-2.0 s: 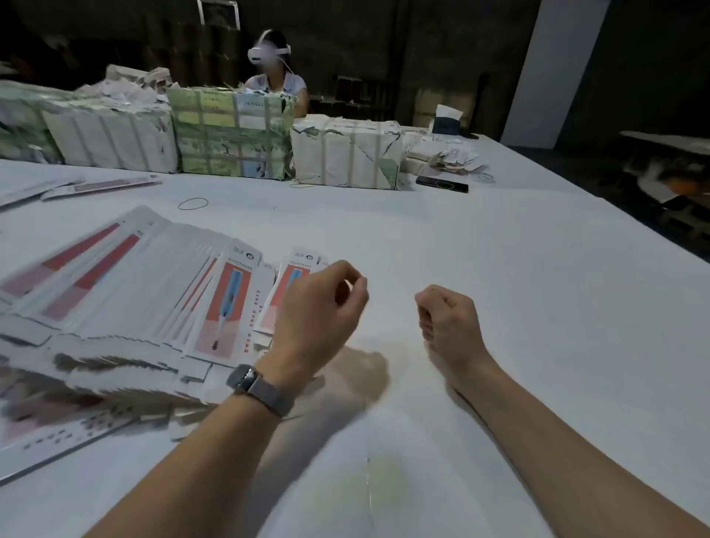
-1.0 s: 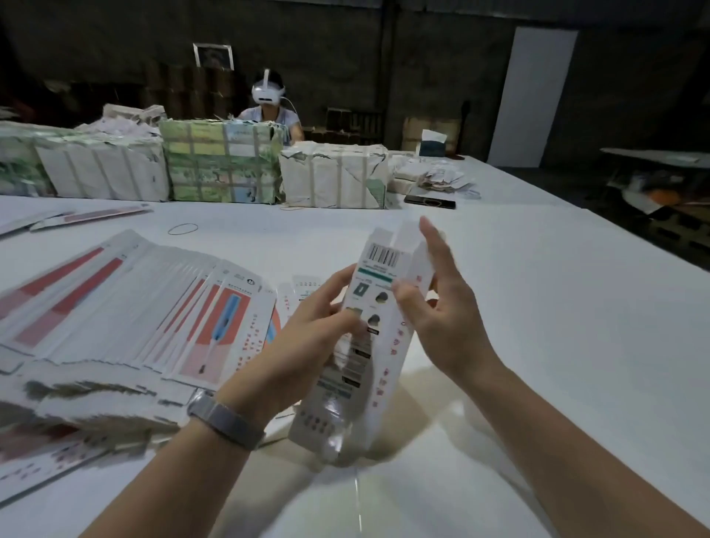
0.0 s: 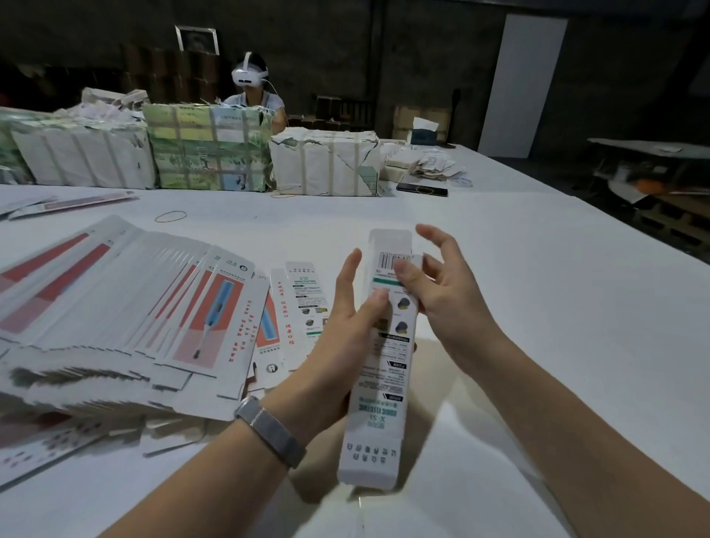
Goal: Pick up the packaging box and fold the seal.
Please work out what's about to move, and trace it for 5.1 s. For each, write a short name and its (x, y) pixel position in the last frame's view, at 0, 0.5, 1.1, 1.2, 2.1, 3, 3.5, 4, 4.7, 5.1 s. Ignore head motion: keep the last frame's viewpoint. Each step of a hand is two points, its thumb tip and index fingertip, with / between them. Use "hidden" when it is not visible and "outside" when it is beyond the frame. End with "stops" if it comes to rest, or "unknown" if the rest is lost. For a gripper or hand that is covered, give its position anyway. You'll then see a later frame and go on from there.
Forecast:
toothbrush packaging box: (385, 361) (389, 392) (387, 397) (386, 402) (386, 412) (398, 359) (607, 301) (676, 340) (684, 328) (684, 328)
toothbrush packaging box: (304, 308) (304, 308) (304, 308) (304, 308) (304, 308) (304, 308) (304, 308) (351, 306) (352, 286) (410, 357)
left hand: (383, 291)/(363, 244) (368, 281)/(370, 273) (379, 288)/(366, 254) (378, 288)/(360, 252) (396, 302)/(394, 272) (338, 258)/(360, 258) (348, 320)/(340, 299) (338, 342)/(326, 315) (352, 266)/(334, 208) (411, 301)/(389, 251)
right hand: (395, 260)/(411, 229) (383, 269)/(373, 256) (386, 278)/(390, 246) (386, 280)/(379, 270) (395, 279)/(387, 287) (363, 329)/(374, 258) (573, 305)/(577, 284) (634, 290)/(629, 272) (387, 275)/(404, 229) (401, 280)/(426, 231)

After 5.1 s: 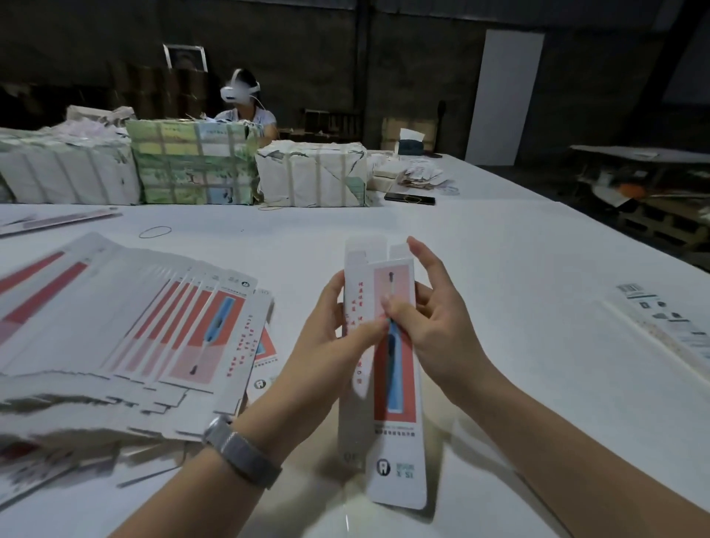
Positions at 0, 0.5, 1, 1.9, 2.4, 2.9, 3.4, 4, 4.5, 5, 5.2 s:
toothbrush packaging box: (386, 372) (379, 368) (390, 393) (382, 385) (389, 375) (391, 384) (388, 408) (388, 417) (381, 428) (377, 423) (375, 426)
left hand: (395, 311)/(372, 261) (393, 362)/(373, 252) (379, 303)/(431, 346) (367, 290)/(423, 330) (413, 312)/(364, 287) (383, 296)/(385, 260) (383, 296)/(374, 266) (388, 307)/(385, 275) (395, 316)/(387, 261) (388, 317)/(387, 274) (384, 317)/(384, 281)
right hand: (386, 290)/(409, 240) (391, 281)/(389, 247) (397, 262)/(401, 293) (405, 256)/(390, 251) (403, 264)/(395, 233) (403, 263)/(397, 225) (398, 275)/(382, 273) (397, 275)/(384, 278) (401, 279)/(394, 295) (412, 269)/(387, 284) (414, 269)/(388, 282)

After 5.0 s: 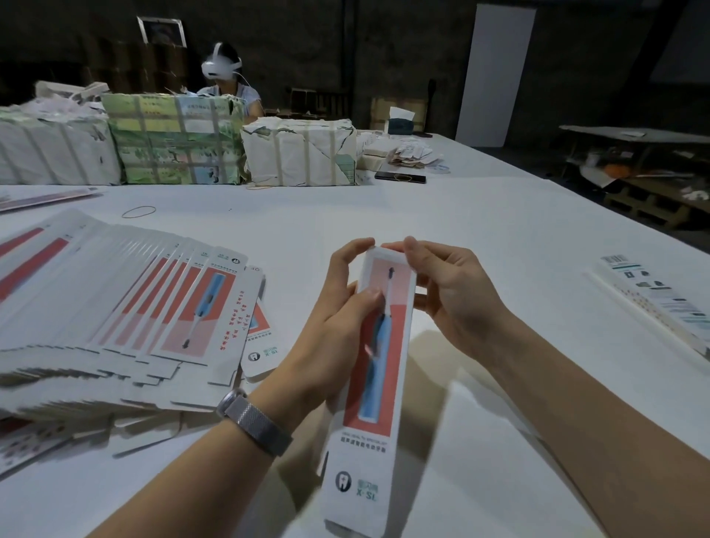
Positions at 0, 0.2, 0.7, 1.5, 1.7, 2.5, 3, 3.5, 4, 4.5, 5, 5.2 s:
toothbrush packaging box: (374, 377) (372, 381) (396, 349) (640, 297) (659, 303) (616, 294) stops
toothbrush packaging box: (207, 308) (207, 308) (207, 308) (207, 308) (207, 308) (258, 301) (274, 255) (353, 306) (351, 340) (360, 357) (357, 367) (365, 368)
left hand: (382, 285)/(380, 242) (378, 284)/(377, 249) (365, 258)/(353, 234) (338, 257)/(350, 249) (305, 291)/(311, 266) (294, 313)/(288, 288) (287, 279)/(296, 233) (342, 260)/(341, 210) (341, 254)/(393, 273) (372, 273)/(408, 300) (378, 279)/(415, 298) (385, 284)/(406, 296)
right hand: (405, 237)/(380, 253) (407, 236)/(381, 251) (411, 221)/(381, 214) (582, 280)/(585, 269) (590, 276)/(592, 259) (329, 286)/(318, 284) (334, 288)/(327, 276) (366, 249)/(382, 195) (373, 253)/(380, 243) (403, 252)/(414, 276) (392, 257)/(399, 286) (406, 256)/(411, 282)

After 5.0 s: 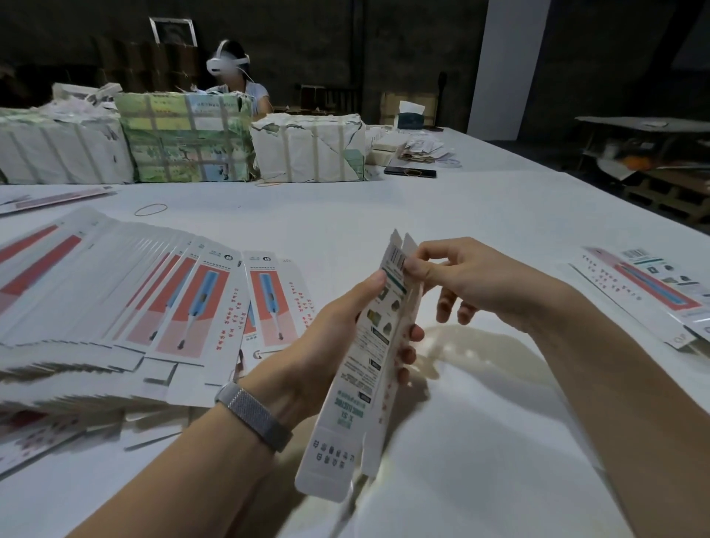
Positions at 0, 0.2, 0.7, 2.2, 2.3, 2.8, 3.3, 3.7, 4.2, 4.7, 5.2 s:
toothbrush packaging box: (364, 364) (374, 365) (368, 354) (391, 383) (390, 383) (375, 388) (370, 368) (417, 308) (629, 300) stops
left hand: (385, 275)/(424, 294) (393, 280)/(415, 292) (356, 269)/(345, 216) (396, 275)/(384, 223) (395, 274)/(385, 222) (376, 267)/(383, 244) (356, 248)/(364, 233) (352, 231)/(350, 199) (372, 275)/(380, 267) (324, 310)/(308, 290) (327, 329)/(335, 284)
right hand: (400, 252)/(407, 282) (415, 251)/(420, 278) (379, 252)/(373, 217) (403, 243)/(398, 254) (405, 243)/(401, 254) (405, 232)/(384, 251) (410, 217)/(367, 230) (379, 284)/(377, 220) (593, 279)/(589, 272) (456, 251)/(444, 248) (351, 287)/(341, 295)

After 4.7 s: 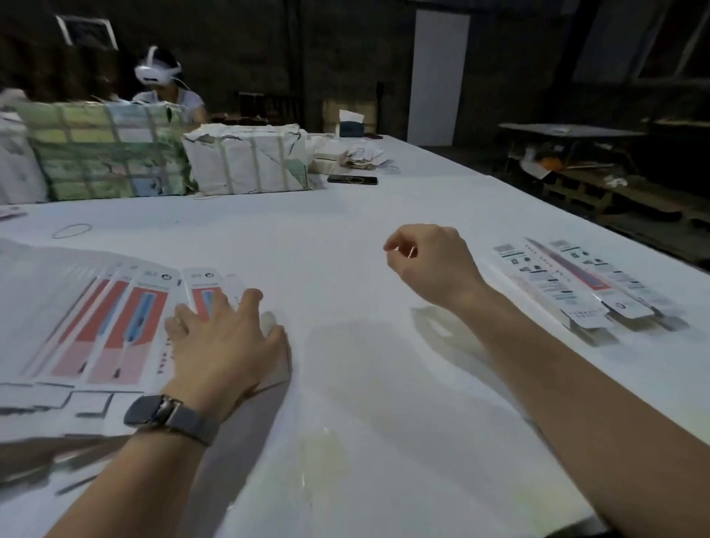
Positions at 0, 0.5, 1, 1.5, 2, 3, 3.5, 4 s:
toothbrush packaging box: (213, 311) (216, 324) (291, 320) (294, 349) (313, 370) (307, 377) (315, 384) (308, 383)
left hand: (272, 320)/(256, 301) (276, 338)/(280, 293) (299, 297)/(287, 223) (280, 251)/(330, 259) (315, 265)/(320, 241) (301, 261)/(293, 222) (322, 264)/(320, 226) (316, 264)/(320, 232)
right hand: (393, 253)/(382, 251) (296, 295)/(286, 303) (323, 240)/(327, 201) (313, 253)/(307, 232) (331, 239)/(354, 261) (341, 255)/(332, 234) (337, 247)/(327, 259) (342, 234)/(322, 256)

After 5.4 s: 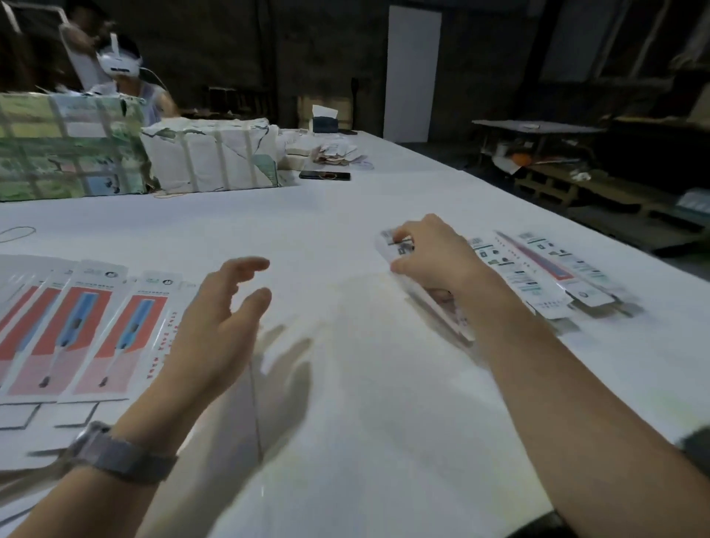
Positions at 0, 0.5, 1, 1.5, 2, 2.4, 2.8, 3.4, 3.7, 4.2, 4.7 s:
toothbrush packaging box: (433, 288) (512, 282) (499, 288) stops
toothbrush packaging box: (131, 338) (131, 338) (184, 324) (207, 272) (242, 332) (245, 352) (271, 359) (264, 354) (270, 368) (276, 379) (280, 390)
left hand: (264, 285)/(272, 253) (242, 323)/(248, 305) (234, 334)/(223, 300) (211, 278)/(207, 205) (237, 251)/(283, 248) (310, 257)/(308, 253) (278, 285)/(298, 264) (248, 261)/(246, 220) (254, 271)/(256, 230) (263, 277)/(243, 228) (285, 278)/(272, 225)
right hand: (399, 263)/(392, 238) (478, 252)/(471, 235) (254, 276)/(245, 282) (277, 258)/(268, 243) (277, 265)/(259, 216) (274, 241)/(295, 254) (298, 234)/(331, 253) (282, 246)/(268, 226) (278, 259)/(265, 255) (291, 244)/(284, 246) (305, 242)/(290, 255)

